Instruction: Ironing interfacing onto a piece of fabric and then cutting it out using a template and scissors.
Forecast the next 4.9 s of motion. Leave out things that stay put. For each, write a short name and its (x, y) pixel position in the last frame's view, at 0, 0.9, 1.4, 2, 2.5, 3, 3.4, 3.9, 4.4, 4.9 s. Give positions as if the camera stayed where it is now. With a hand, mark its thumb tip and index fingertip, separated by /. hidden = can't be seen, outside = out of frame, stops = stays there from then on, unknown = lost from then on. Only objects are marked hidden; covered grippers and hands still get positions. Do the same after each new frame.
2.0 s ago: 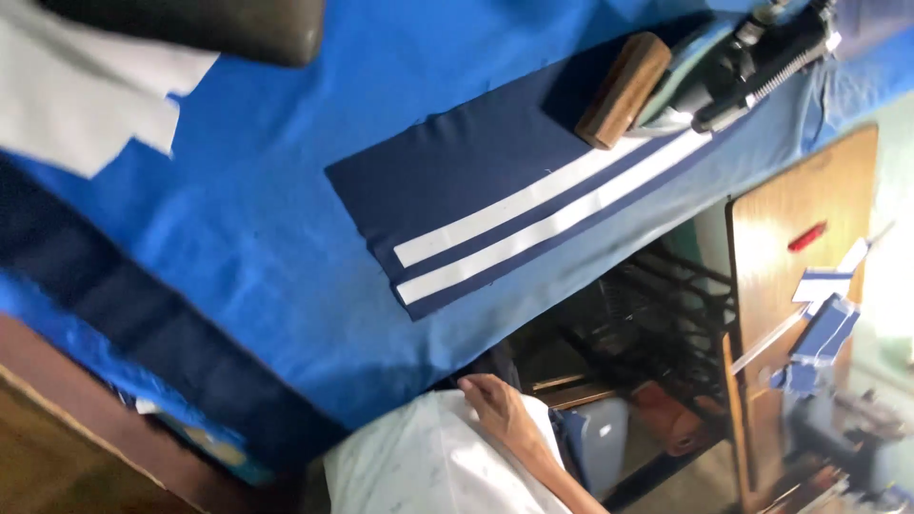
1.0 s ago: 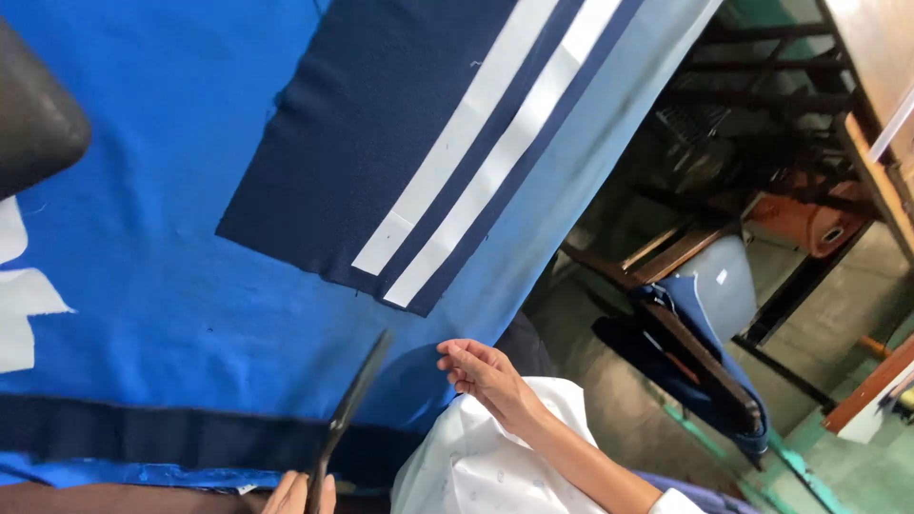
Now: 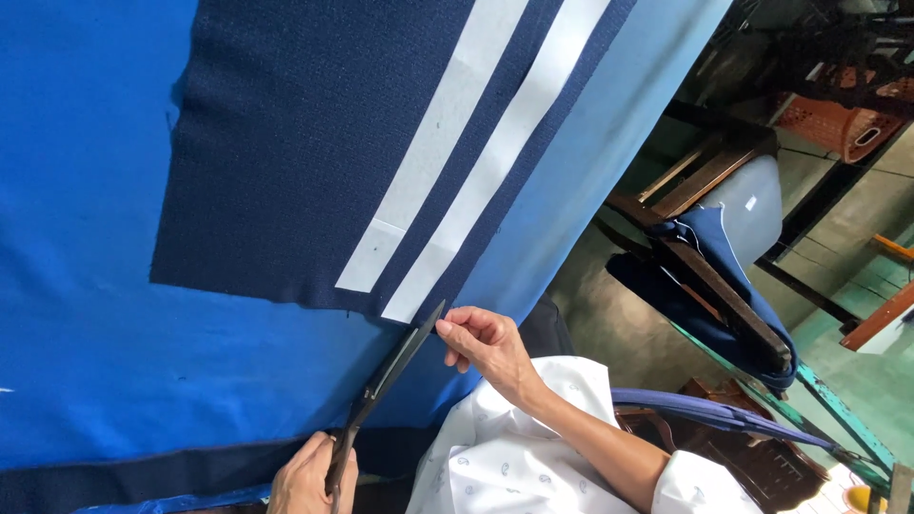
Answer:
large tailor's scissors: (373, 393) (372, 391) (380, 382) (400, 360) (407, 353) (411, 345) (416, 336) (425, 324) (440, 306) (452, 286)
navy fabric with white strips: (371, 157) (393, 129) (400, 102) (422, 68) (460, 3) outside outside outside outside outside
left hand: (351, 447)/(351, 451) (351, 439)/(354, 448) (360, 427)/(362, 449) (380, 405)/(386, 419) (392, 404)/(395, 415) (400, 392)/(396, 410) (412, 384)/(404, 397) (419, 373)/(411, 388) (429, 355)/(431, 369) (450, 336)/(446, 349)
right hand: (443, 325)/(435, 329) (443, 325)/(436, 329) (442, 326)/(433, 331) (443, 327)/(434, 333) (498, 252)/(486, 249) (492, 252)/(483, 261) (494, 255)/(483, 264) (494, 254)/(484, 264) (497, 254)/(489, 267) (502, 254)/(496, 272)

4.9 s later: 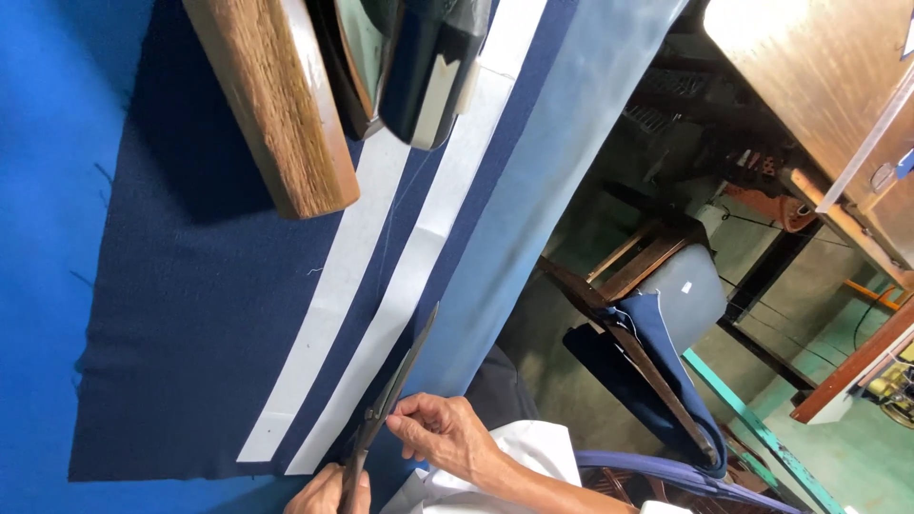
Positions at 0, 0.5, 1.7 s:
large tailor's scissors: (374, 414) (385, 398) (409, 362)
navy fabric with white strips: (293, 264) (297, 261) (314, 282)
left hand: (367, 469)/(365, 479) (376, 452)/(378, 455) (403, 413)/(404, 426)
right hand: (391, 417)/(392, 427) (394, 419)/(394, 426) (410, 413)/(405, 423)

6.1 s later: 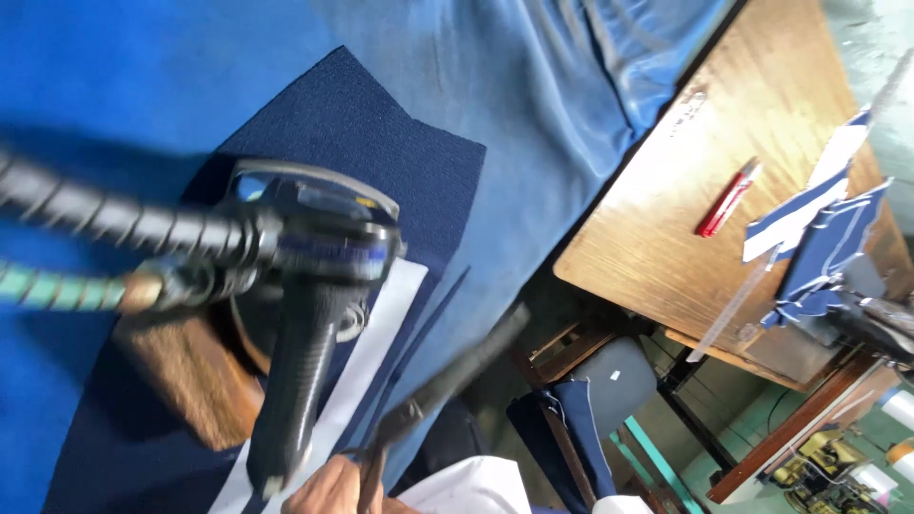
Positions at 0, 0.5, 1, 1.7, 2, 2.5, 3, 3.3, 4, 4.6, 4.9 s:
large tailor's scissors: (404, 417) (266, 492) outside hidden hidden hidden outside stops
steam iron: (307, 300) (307, 300) (307, 300) (309, 265) (325, 218) (434, 61) outside outside outside stops
wooden block: (188, 378) (188, 378) (188, 378) (188, 378) (194, 384) (237, 366) (270, 323) outside outside stops
small white interfacing piece: hidden hidden hidden outside outside outside outside outside (48, 107) (407, 216) (361, 196)
thin navy fabric offcut: hidden (405, 353) outside hidden hidden hidden hidden hidden hidden hidden hidden

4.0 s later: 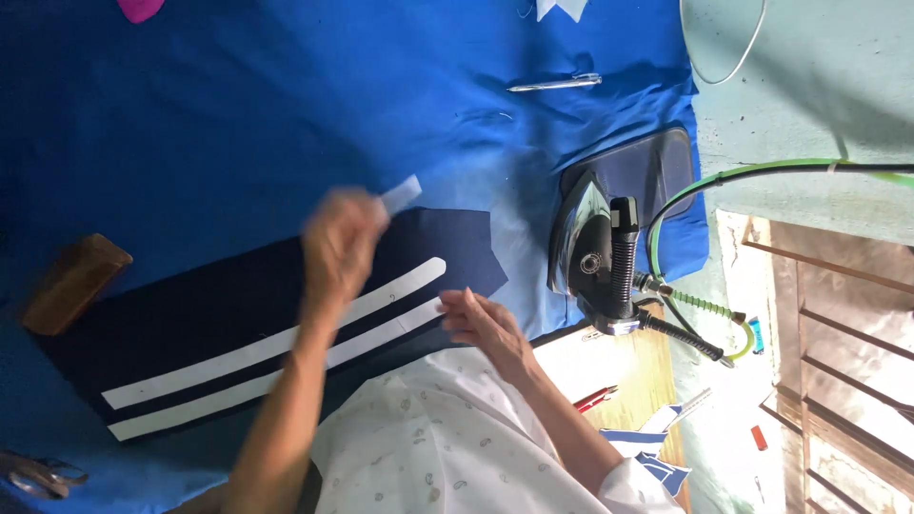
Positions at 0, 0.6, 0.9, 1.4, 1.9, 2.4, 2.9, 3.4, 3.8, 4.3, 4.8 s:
steam iron: (600, 254) (600, 254) (600, 254) (600, 254) (600, 254) (605, 255) (590, 262) (504, 293) (496, 292) stops
small white interfacing piece: (398, 196) (447, 295) (420, 276) (419, 278) (422, 280) (420, 283) (417, 282) (414, 284) (402, 293) (390, 301) (390, 301)
left hand: (382, 211)/(369, 232) (429, 308)/(433, 320) (400, 285)/(402, 293) (398, 284)/(396, 291) (426, 304)/(433, 278) (425, 303)/(433, 278) (426, 302)/(433, 276) (428, 304)/(435, 277) (422, 304)/(430, 278) (397, 304)/(408, 289) (408, 305)/(414, 292)
right hand: (465, 289)/(442, 297) (437, 292)/(429, 275) (456, 298)/(461, 274) (430, 307)/(429, 281) (476, 286)/(486, 267) (603, 228)/(626, 224) (574, 235)/(591, 268) (469, 318)/(494, 294) (465, 319)/(482, 300) (470, 318)/(482, 298) (468, 318)/(481, 290)

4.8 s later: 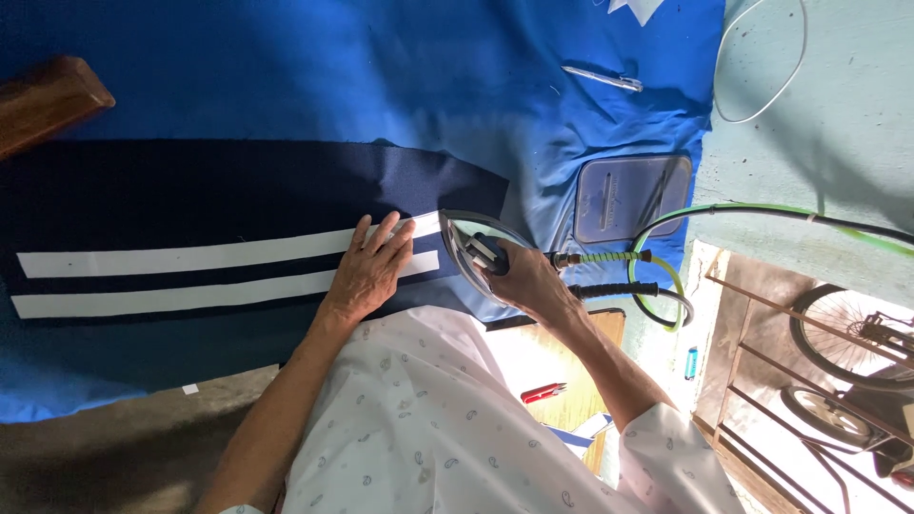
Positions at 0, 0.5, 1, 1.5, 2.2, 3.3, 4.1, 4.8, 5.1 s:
steam iron: (494, 260) (495, 255) (421, 187) (417, 222) (413, 226) (412, 225) (412, 223) stops
wooden block: (50, 106) (50, 106) (50, 106) (50, 106) (50, 106) (54, 100) (268, 223) stops
left hand: (403, 251)/(414, 239) (405, 250)/(415, 236) (381, 251)/(396, 239) (328, 271)/(338, 254) (226, 381)/(227, 365) (88, 158)/outside (293, 235)/(265, 195) stops
right hand: (471, 271)/(485, 251) (467, 254)/(485, 249) (389, 187)/(420, 190) (405, 240)/(410, 239) (414, 239)/(417, 221) (416, 232)/(422, 234) (404, 251)/(409, 237) stops

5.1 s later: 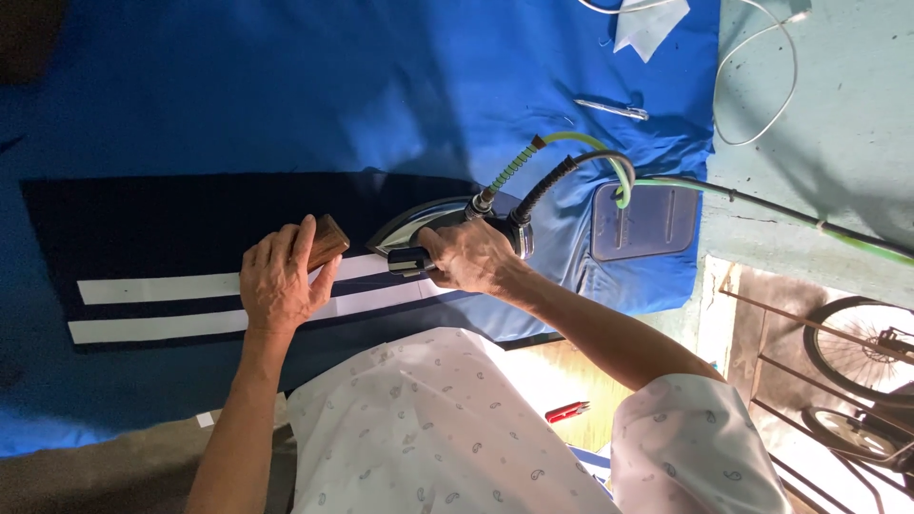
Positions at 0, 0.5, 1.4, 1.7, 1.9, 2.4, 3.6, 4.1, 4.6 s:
steam iron: (447, 238) (445, 237) (450, 235) (456, 231) (495, 231) (648, 280) (539, 260) hidden hidden
wooden block: (310, 246) (310, 244) (313, 244) (314, 244) (354, 258) (454, 216) hidden hidden hidden
navy fabric with white strips: (240, 250) (240, 250) (240, 250) (240, 250) (240, 250) (240, 250) (240, 250) (238, 282) (207, 302)
left hand: (336, 256)/(310, 218) (339, 256)/(312, 217) (342, 256)/(315, 216) (342, 254)/(319, 216) (396, 267)/(382, 229) (475, 237)/(501, 214) outside unknown
right hand: (431, 269)/(437, 253) (432, 268)/(435, 250) (429, 268)/(436, 251) (431, 265)/(440, 249) (460, 249)/(472, 233) (638, 252)/(642, 276) (149, 379)/(150, 367) (104, 381)/(97, 396) (125, 399)/(107, 409)

